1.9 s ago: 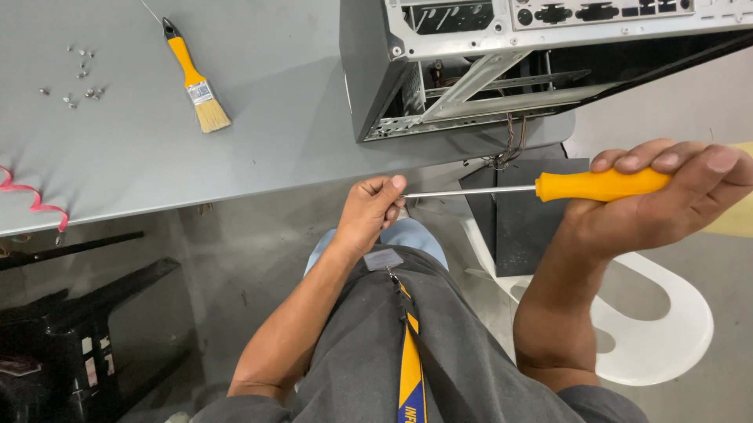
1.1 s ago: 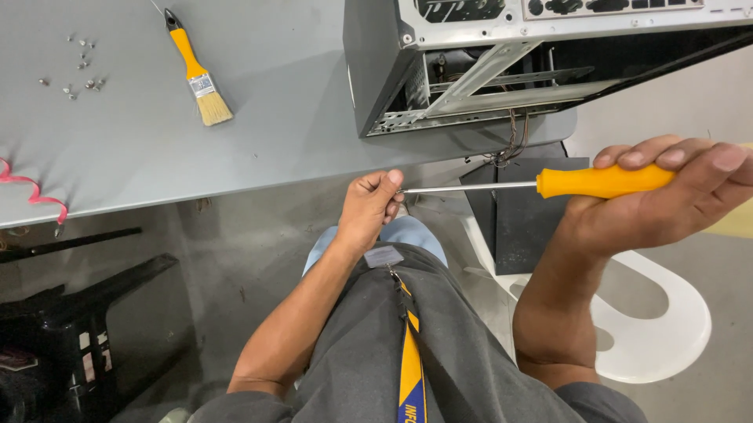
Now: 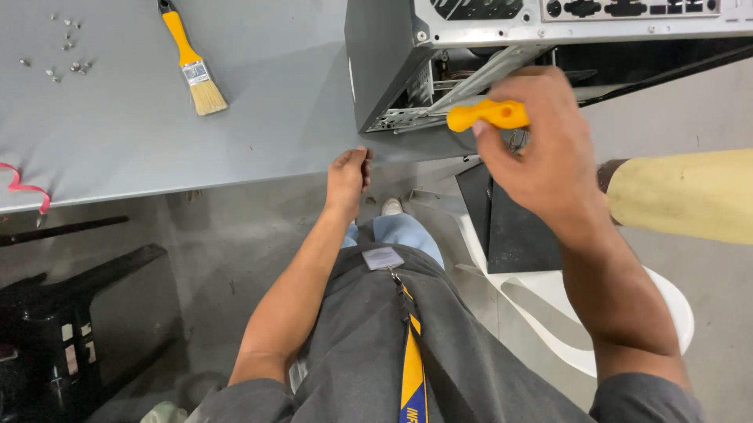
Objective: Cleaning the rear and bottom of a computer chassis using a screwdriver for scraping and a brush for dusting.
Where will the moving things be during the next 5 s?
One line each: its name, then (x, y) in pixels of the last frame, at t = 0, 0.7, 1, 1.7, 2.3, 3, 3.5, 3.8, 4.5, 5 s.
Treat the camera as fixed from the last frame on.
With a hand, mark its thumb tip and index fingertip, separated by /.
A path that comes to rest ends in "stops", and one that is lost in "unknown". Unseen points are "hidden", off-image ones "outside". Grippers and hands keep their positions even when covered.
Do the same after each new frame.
yellow-handled screwdriver: (468, 116) (432, 118) (428, 116) (424, 115) (417, 117) (419, 114) (417, 109) (421, 110) (419, 106) (421, 113)
left hand: (361, 148)/(372, 160) (363, 153)/(371, 164) (362, 154)/(370, 164) (362, 153)/(369, 165) (378, 130)/(357, 154) (373, 135)/(361, 132) (374, 122)/(358, 115) stops
right hand: (485, 122)/(497, 96) (444, 123)/(448, 100) (441, 122)/(444, 98) (435, 120)/(439, 95) (430, 127)/(433, 88) (426, 109)/(444, 99) (424, 117)/(435, 97) (430, 125)/(432, 102) (432, 117)/(433, 110) (424, 123)/(436, 98)

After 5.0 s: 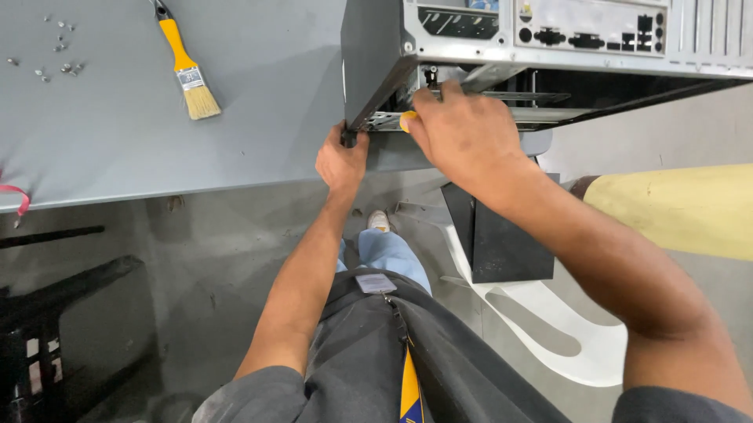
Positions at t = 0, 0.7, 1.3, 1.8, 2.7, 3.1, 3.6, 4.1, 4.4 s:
yellow-handled screwdriver: (407, 120) (401, 122) (403, 122) (405, 118) (404, 113) (605, 193) (576, 231) (574, 196) (518, 227)
open metal computer chassis: (524, 53) (524, 53) (524, 53) (524, 53) (524, 53) (524, 53) (458, 52) (476, 101) (469, 129)
left hand: (361, 133)/(347, 124) (360, 133)/(345, 124) (363, 135)/(347, 126) (365, 135)/(347, 127) (361, 134)/(346, 127) (354, 138)/(340, 134) (378, 199)/(372, 201) (436, 241)/(423, 230) (405, 256)/(382, 247)
right hand: (410, 129)/(421, 106) (409, 123)/(418, 109) (409, 127)/(416, 116) (409, 116)/(430, 108) (397, 123)/(409, 95) (628, 158)/(646, 134) (580, 188)/(579, 165) (553, 163)/(556, 150) (485, 237)/(499, 232)

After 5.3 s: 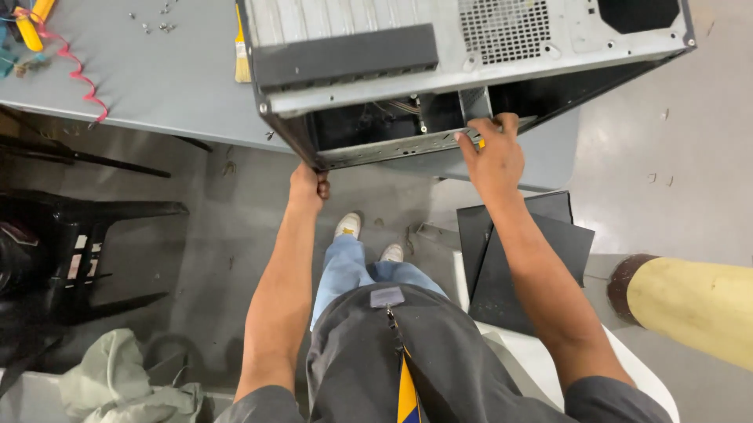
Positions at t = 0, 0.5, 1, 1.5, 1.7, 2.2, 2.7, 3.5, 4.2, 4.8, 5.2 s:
yellow-handled screwdriver: (481, 145) (479, 150) (507, 165) (547, 144) (569, 153) (568, 184) (566, 182) (571, 189) (596, 204) (655, 194) (648, 201)
open metal computer chassis: (453, 65) outside stops
left hand: (307, 157)/(320, 168) (304, 149)/(307, 146) (367, 170)/(364, 183) (436, 151)/(439, 161) (462, 149)/(461, 167) (414, 240)/(408, 241) (422, 247)/(417, 251) (431, 251)/(419, 252) (443, 211)/(437, 215) (502, 152)/(503, 165) (502, 134)/(506, 146)
right hand: (459, 137)/(470, 128) (452, 137)/(465, 130) (535, 132)/(532, 138) (532, 128)/(545, 130) (560, 130)/(565, 139) (548, 167)/(553, 175) (547, 164)/(552, 174) (553, 174)/(557, 181) (592, 179)/(596, 185) (720, 216)/(660, 185) (713, 221)/(655, 193)

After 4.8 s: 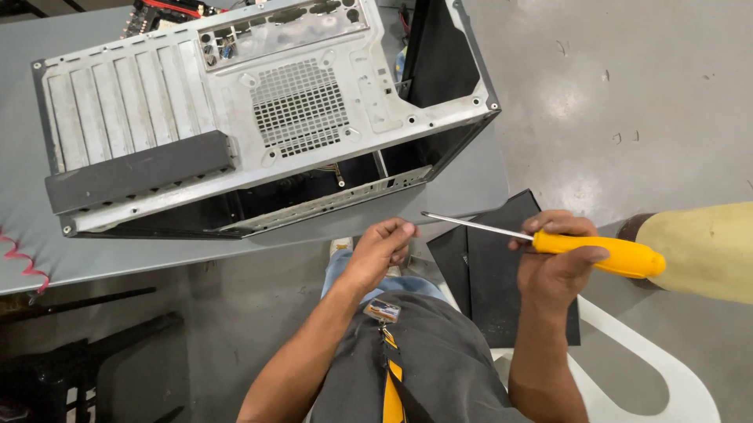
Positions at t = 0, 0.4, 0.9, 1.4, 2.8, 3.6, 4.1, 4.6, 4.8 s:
yellow-handled screwdriver: (551, 243) (544, 254) (533, 255) (518, 256) (467, 248) (608, 276) (583, 247) (486, 190) (468, 183)
small metal screw: hidden (408, 217) (399, 222) (394, 224) (370, 218) (467, 210) (447, 212) (402, 193) (395, 187)
left hand: (410, 225)/(416, 236) (400, 214)/(409, 222) (390, 213)/(406, 216) (383, 215)/(396, 220) (360, 215)/(378, 218) (426, 154)/(412, 155) (399, 229)/(410, 229) (387, 240)/(398, 239) (385, 242)/(396, 242)
right hand: (610, 258)/(554, 230) (603, 268)/(549, 242) (590, 265)/(538, 244) (573, 266)/(526, 246) (485, 252)/(475, 237) (665, 284)/(622, 265) (610, 229)/(588, 236) (461, 172)/(469, 176) (442, 168)/(453, 175)

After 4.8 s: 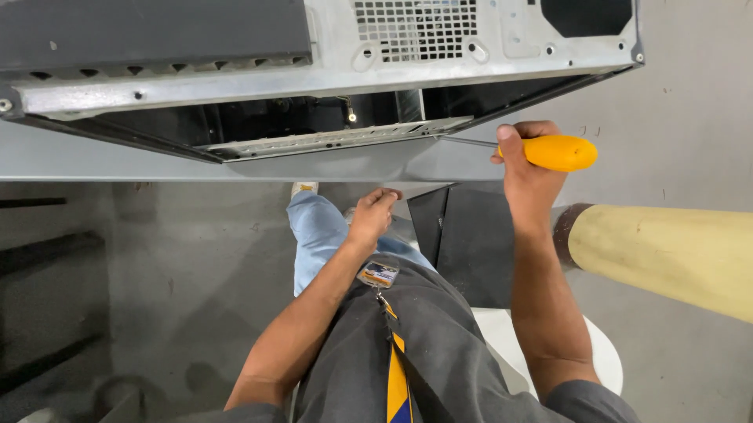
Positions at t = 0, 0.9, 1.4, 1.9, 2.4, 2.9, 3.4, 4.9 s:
yellow-handled screwdriver: (529, 150) (511, 139) (498, 132) (503, 131) (485, 135) (476, 132) (460, 130) (470, 129)
left hand: (393, 196)/(403, 198) (391, 194)/(399, 195) (442, 143)/(448, 122) (470, 135)/(473, 136) (472, 140)/(476, 138) (397, 157)/(413, 126) (359, 182)/(367, 186) (331, 123)/(335, 140)
right hand: (505, 127)/(512, 138) (477, 118)/(488, 125) (477, 135)/(507, 115) (496, 145)/(529, 106) (500, 147)/(509, 137) (492, 123)/(498, 113) (478, 133)/(467, 110) (505, 140)/(492, 127)

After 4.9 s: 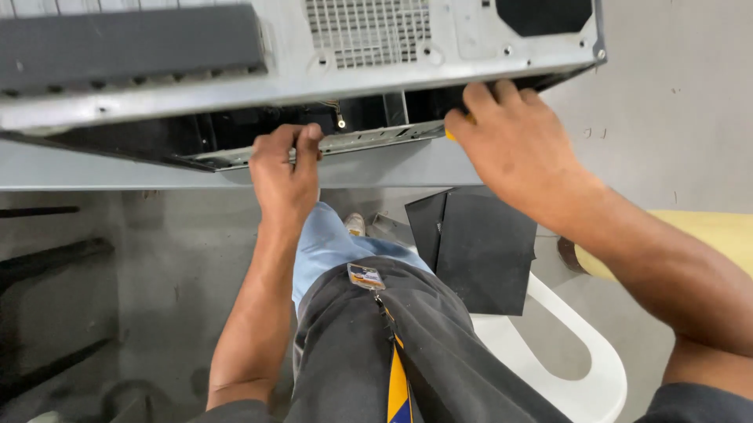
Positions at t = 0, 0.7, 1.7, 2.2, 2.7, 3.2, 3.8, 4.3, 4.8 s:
yellow-handled screwdriver: (451, 133) (452, 139) (454, 134) (458, 132) (455, 125) (449, 121) (500, 179) (453, 202) (399, 215)
open metal computer chassis: (300, 68) (303, 70) (298, 66) (298, 69) (298, 62) (294, 68) (343, 54) stops
small metal screw: hidden hidden hidden hidden hidden hidden (299, 201) (301, 215) (263, 210)
left hand: (313, 131)/(319, 147) (298, 112)/(297, 146) (290, 109)/(298, 121) (290, 112)/(299, 137) (286, 109)/(297, 136) (280, 110)/(295, 141) (295, 204)/(299, 192) (291, 218)/(302, 209) (253, 213)/(265, 205)
right hand: (485, 143)/(473, 130) (467, 133)/(480, 129) (465, 129)/(478, 117) (468, 139)/(473, 121) (464, 138)/(471, 113) (456, 126)/(470, 112) (540, 164)/(566, 152) (509, 184)/(533, 172) (454, 202)/(480, 195)

